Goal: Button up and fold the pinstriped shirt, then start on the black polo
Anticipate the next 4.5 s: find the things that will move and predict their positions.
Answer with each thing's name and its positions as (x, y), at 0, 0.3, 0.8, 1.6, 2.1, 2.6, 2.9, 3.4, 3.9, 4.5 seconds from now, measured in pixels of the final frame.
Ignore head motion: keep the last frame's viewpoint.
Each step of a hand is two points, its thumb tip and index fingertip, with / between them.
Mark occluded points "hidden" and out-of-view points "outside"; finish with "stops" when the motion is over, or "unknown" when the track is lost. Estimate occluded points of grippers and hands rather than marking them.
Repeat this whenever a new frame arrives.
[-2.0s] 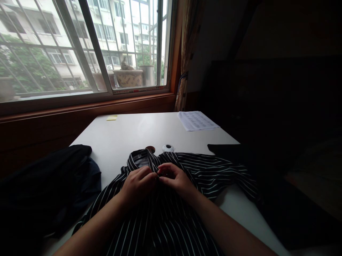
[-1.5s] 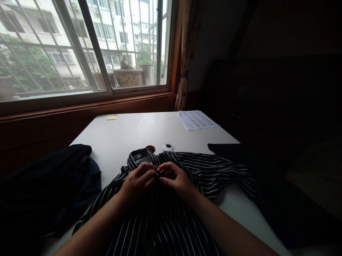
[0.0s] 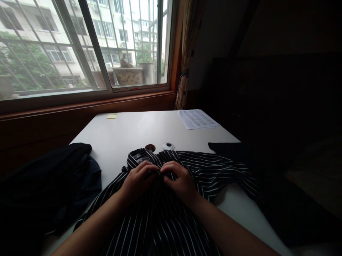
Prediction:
left hand: (155, 175)/(158, 171) (155, 174)/(158, 171) (155, 175)/(159, 173) (155, 175)/(156, 174) (155, 176)/(156, 174) (154, 177)/(157, 176) (153, 177)/(157, 176) (156, 177)/(158, 175) (153, 174)/(156, 167) (149, 169)/(149, 160)
right hand: (166, 176)/(162, 174) (166, 176)/(161, 174) (166, 177)/(162, 175) (160, 176)/(160, 176) (160, 176)/(161, 178) (160, 175)/(161, 176) (161, 174)/(162, 175) (161, 174)/(161, 175) (161, 174)/(161, 175) (163, 171)/(162, 165)

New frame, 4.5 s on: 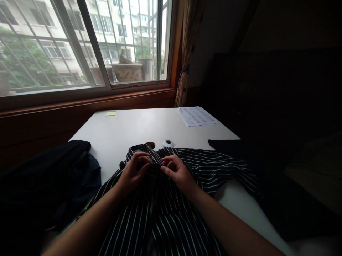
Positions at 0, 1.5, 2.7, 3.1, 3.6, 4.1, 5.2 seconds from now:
left hand: (149, 165)/(148, 156) (150, 164)/(147, 159) (142, 153)/(139, 149) (141, 152)/(139, 149) (139, 154)/(138, 150) (149, 175)/(153, 174) (152, 174)/(154, 173)
right hand: (163, 168)/(162, 162) (161, 171)/(162, 167) (165, 165)/(163, 164) (166, 163)/(162, 161) (163, 166)/(162, 167) (165, 164)/(164, 166) (167, 161)/(167, 163)

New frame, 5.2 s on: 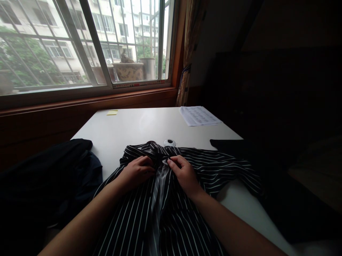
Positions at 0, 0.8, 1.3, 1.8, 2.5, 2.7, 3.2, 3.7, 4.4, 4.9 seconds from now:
right hand: (169, 160)/(168, 162) (169, 161)/(168, 162) (164, 169)/(162, 171) (163, 170)/(162, 171) (161, 172)/(161, 177) (162, 172)/(161, 178) (163, 172)/(163, 177) (164, 175)/(161, 175) (160, 176)/(158, 171) (160, 173)/(159, 173)

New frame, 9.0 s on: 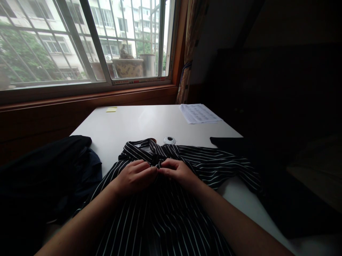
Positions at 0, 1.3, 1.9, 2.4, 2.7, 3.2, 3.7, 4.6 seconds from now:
left hand: (154, 174)/(157, 171) (154, 173)/(159, 170) (156, 170)/(162, 162) (155, 175)/(160, 172) (154, 175)/(160, 171) (154, 175)/(157, 172) (154, 174)/(156, 173) (154, 173)/(158, 169)

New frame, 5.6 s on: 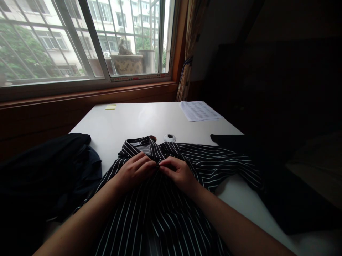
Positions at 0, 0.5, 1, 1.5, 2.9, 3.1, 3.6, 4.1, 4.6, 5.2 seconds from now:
left hand: (154, 169)/(158, 166) (154, 168)/(159, 164) (153, 170)/(157, 168) (154, 172)/(157, 171) (153, 173)/(158, 168) (153, 175)/(159, 170) (152, 176)/(157, 174) (153, 175)/(156, 173) (153, 174)/(156, 171) (153, 171)/(155, 170)

